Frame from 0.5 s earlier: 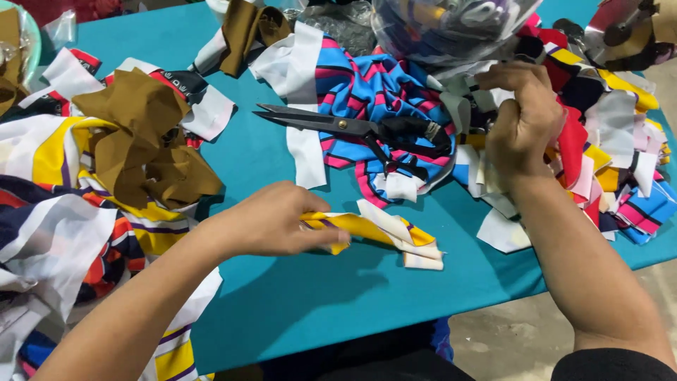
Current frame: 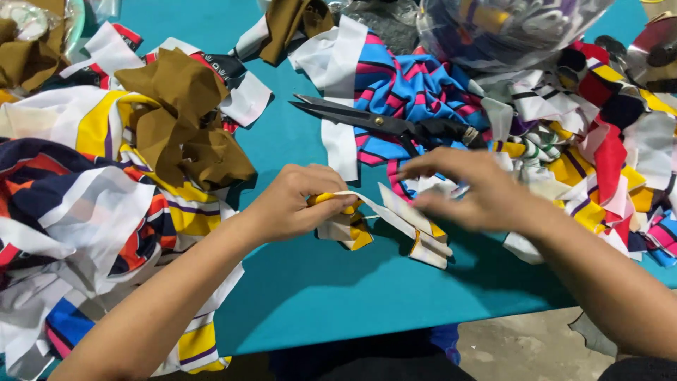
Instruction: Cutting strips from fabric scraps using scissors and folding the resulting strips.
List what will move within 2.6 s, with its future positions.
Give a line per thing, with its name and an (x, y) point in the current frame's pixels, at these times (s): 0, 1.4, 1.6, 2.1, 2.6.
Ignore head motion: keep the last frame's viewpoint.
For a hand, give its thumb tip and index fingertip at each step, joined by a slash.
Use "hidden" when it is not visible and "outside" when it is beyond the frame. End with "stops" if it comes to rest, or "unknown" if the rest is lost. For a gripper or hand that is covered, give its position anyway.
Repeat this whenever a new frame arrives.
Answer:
yellow fabric strip with purple stripe: (379, 216) (359, 210) (359, 211) (357, 216) (345, 214)
left hand: (353, 198)/(349, 217) (342, 202)/(346, 180) (340, 205)/(350, 193) (345, 207)/(355, 190) (329, 205)/(352, 198)
right hand: (412, 198)/(401, 174) (375, 229)/(353, 215) (367, 245)/(345, 214) (362, 243)/(339, 208) (357, 239)/(346, 234)

